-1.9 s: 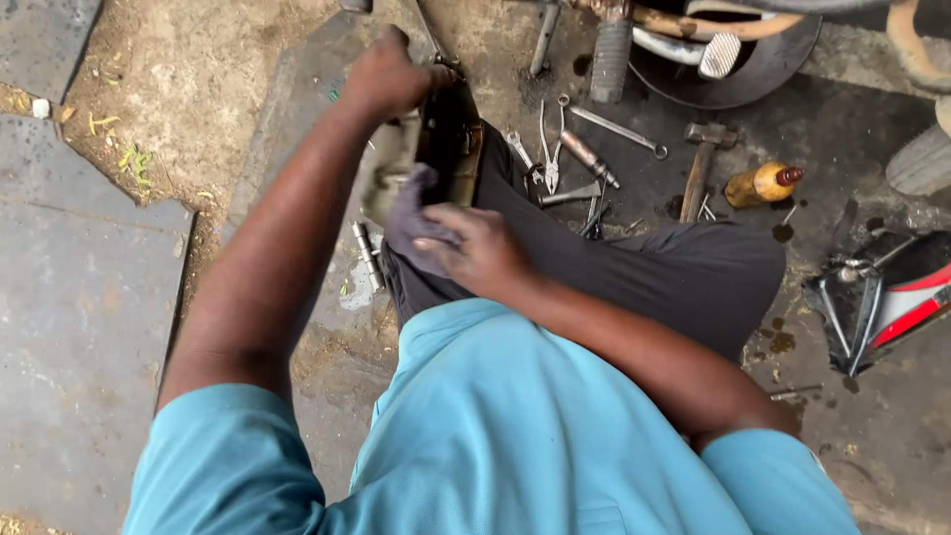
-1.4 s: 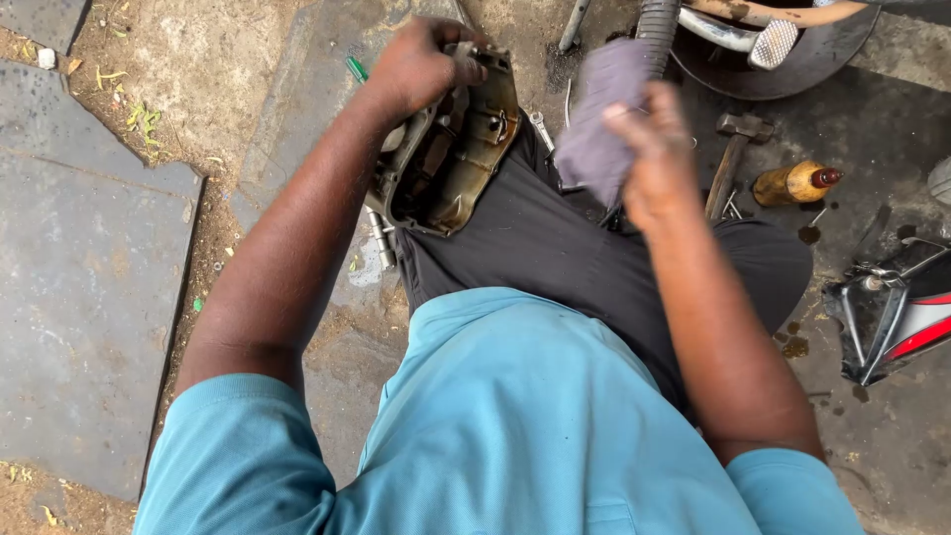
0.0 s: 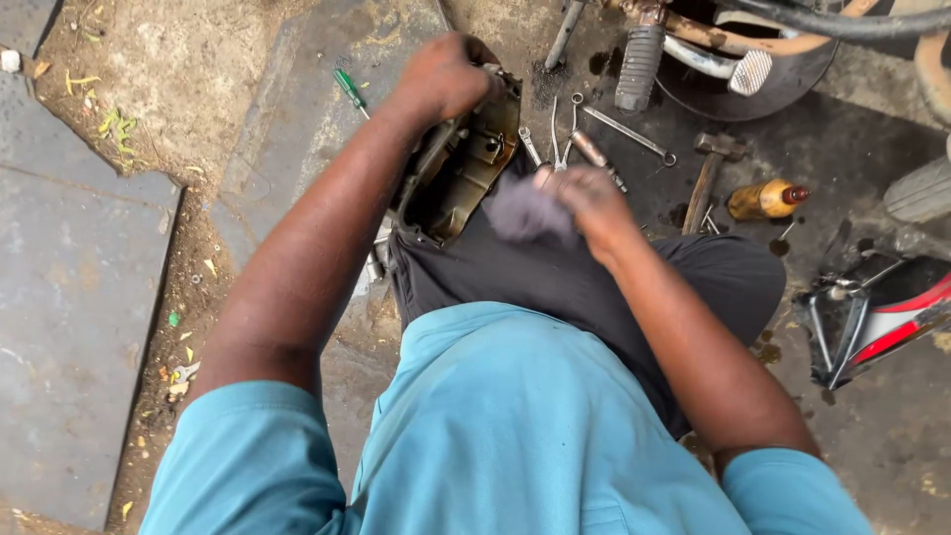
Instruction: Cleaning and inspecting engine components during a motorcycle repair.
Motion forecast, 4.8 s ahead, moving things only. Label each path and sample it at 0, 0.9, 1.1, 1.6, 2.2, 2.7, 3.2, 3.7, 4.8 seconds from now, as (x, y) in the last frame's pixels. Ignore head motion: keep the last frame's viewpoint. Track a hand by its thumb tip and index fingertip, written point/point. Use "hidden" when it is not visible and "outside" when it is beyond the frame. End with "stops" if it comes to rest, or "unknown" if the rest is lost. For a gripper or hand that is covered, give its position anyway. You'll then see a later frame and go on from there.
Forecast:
metal engine cover: (461, 163) (487, 169) (475, 175) (460, 188) (481, 205) (490, 197) (488, 186) (493, 190) (496, 176)
purple-grey rag: (526, 211) (561, 223) (579, 208) (537, 268) (528, 165) (533, 167) (556, 199) (530, 185) (550, 182)
left hand: (500, 96)/(489, 68) (529, 102)/(520, 75) (518, 98)/(502, 72) (504, 99)/(492, 72) (528, 128)/(521, 101) (539, 120)/(527, 97) (545, 124)/(533, 95) (540, 123)/(529, 99) (547, 117)/(534, 99)
right hand: (546, 181)/(548, 196) (563, 200)/(574, 196) (626, 173)/(616, 178) (586, 242)/(577, 219) (503, 200)/(511, 160) (513, 206)/(520, 167) (492, 212)/(491, 198) (506, 206)/(505, 190) (498, 223)/(494, 210)

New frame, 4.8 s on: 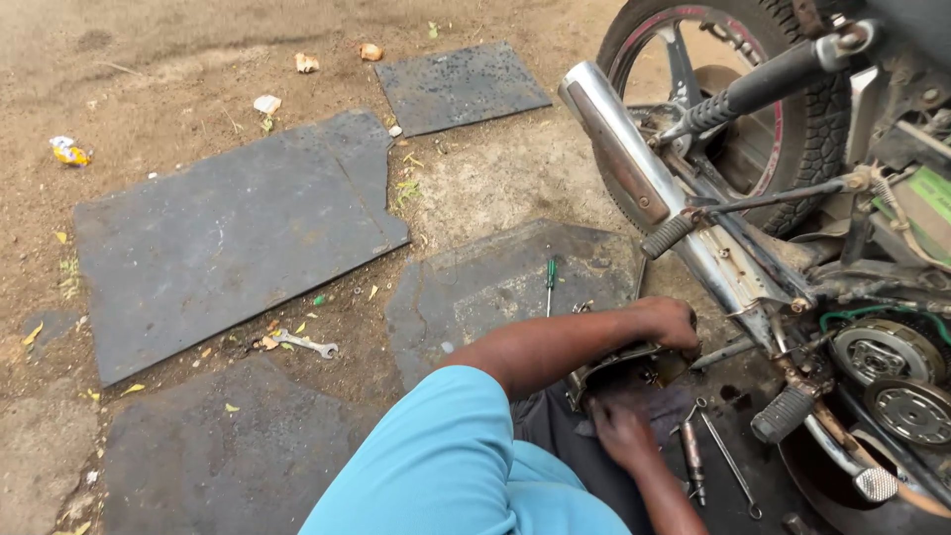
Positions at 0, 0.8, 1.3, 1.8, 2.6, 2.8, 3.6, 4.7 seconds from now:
metal engine cover: (621, 369) (589, 343) (619, 350) (668, 343) (689, 339) (702, 342) (685, 350) (694, 344)
purple-grey rag: (654, 404) (649, 379) (613, 417) (738, 502) (615, 428) (656, 384) (695, 381) (648, 383)
left hand: (691, 357)/(682, 341) (662, 328)/(650, 316) (667, 328)/(674, 307) (637, 301)/(679, 271) (658, 306)/(679, 283) (668, 314)/(714, 285) (664, 314)/(706, 300) (666, 318)/(709, 301)
right hand: (594, 403)/(593, 393) (593, 363)/(600, 352) (614, 461)/(608, 442) (776, 511)/(763, 470) (603, 434)/(602, 418) (659, 400)/(660, 382) (665, 407)/(670, 382) (651, 411)/(661, 383)

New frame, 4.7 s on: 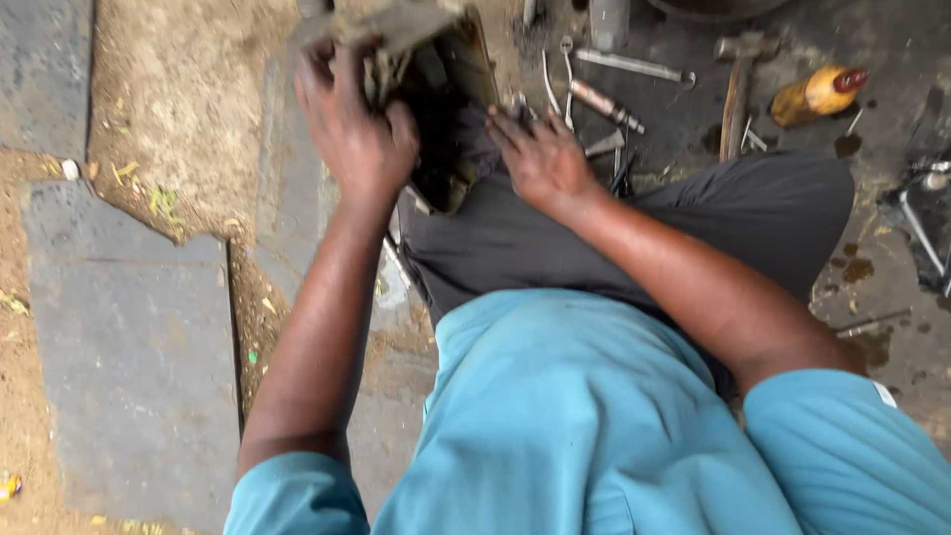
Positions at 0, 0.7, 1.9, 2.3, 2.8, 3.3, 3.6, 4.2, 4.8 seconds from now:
metal engine cover: (431, 101) (432, 104) (394, 88) (398, 80) (400, 91) (421, 86) (424, 84) (417, 89) (402, 76)
purple-grey rag: (487, 137) (489, 125) (468, 88) (478, 122) (444, 128) (454, 143) (479, 194) (480, 144) (448, 156)
left hand: (383, 113)/(377, 48) (379, 106)/(367, 32) (347, 137)/(340, 86) (337, 139)/(324, 89) (337, 147)/(316, 90) (353, 132)/(351, 74) (350, 131)/(348, 73) (358, 129)/(351, 72) (363, 127)/(355, 74)
right hand: (516, 153)/(496, 121) (522, 151)/(502, 128) (464, 135)/(467, 115) (471, 167)/(448, 160) (462, 170)/(449, 141) (439, 191)/(454, 171) (502, 196)/(492, 196) (465, 184)/(454, 172) (459, 164)/(441, 141)

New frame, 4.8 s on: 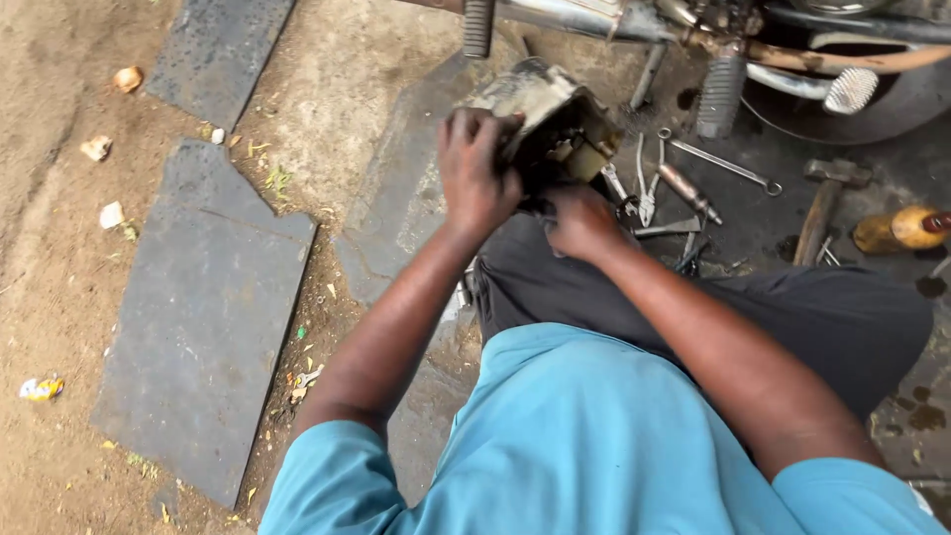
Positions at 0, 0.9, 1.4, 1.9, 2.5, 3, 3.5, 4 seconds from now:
metal engine cover: (550, 131) (527, 137) (533, 142) (543, 155) (563, 159) (557, 162) (541, 155) (543, 159)
purple-grey rag: (547, 208) (546, 222) (512, 183) (506, 186) (499, 192) (478, 203) (504, 211) (504, 208)
left hand: (500, 163)/(513, 119) (507, 119)/(472, 62) (514, 110)/(488, 64) (532, 127)/(501, 68) (550, 144)/(524, 74) (534, 156)/(509, 82) (518, 126)/(500, 74) (525, 127)/(501, 75)
right hand: (555, 218)/(544, 193) (534, 186)/(534, 170) (506, 184)/(499, 170) (487, 188)/(494, 176) (479, 188)/(482, 175) (465, 211)/(466, 214) (526, 236)/(518, 222) (512, 236)/(523, 243)

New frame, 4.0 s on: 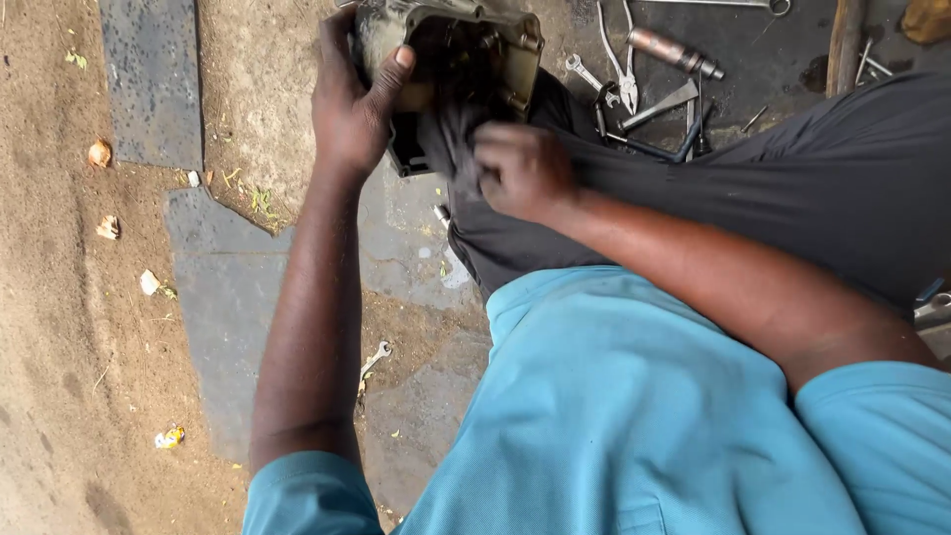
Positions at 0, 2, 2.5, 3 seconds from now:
metal engine cover: (453, 74) (494, 31) (493, 72) (492, 102)
purple-grey rag: (455, 146) (533, 70) (555, 172) (557, 217)
left hand: (409, 52)/(357, 7) (450, 33)/outside unknown
right hand: (478, 169)/(494, 171) (540, 93)/(529, 79) (578, 142)/(564, 135) (545, 213)/(534, 176)

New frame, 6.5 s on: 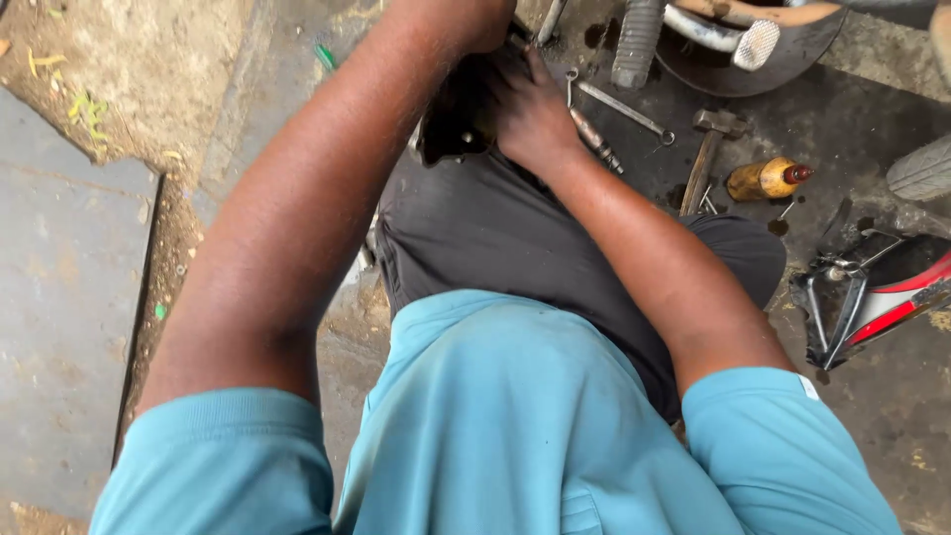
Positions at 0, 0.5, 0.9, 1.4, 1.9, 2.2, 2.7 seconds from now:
metal engine cover: hidden hidden hidden (474, 100) (428, 94) (341, 130) (287, 181)
purple-grey rag: (493, 77) (563, 131) (529, 84) (528, 64) (595, 167) (669, 185) (656, 186)
right hand: (489, 110)/(475, 83) (577, 111)/(577, 103) (556, 90)/(543, 64) (551, 37)/(558, 10) (622, 157)/(633, 143) (686, 174)/(691, 174) (686, 181)/(692, 188)

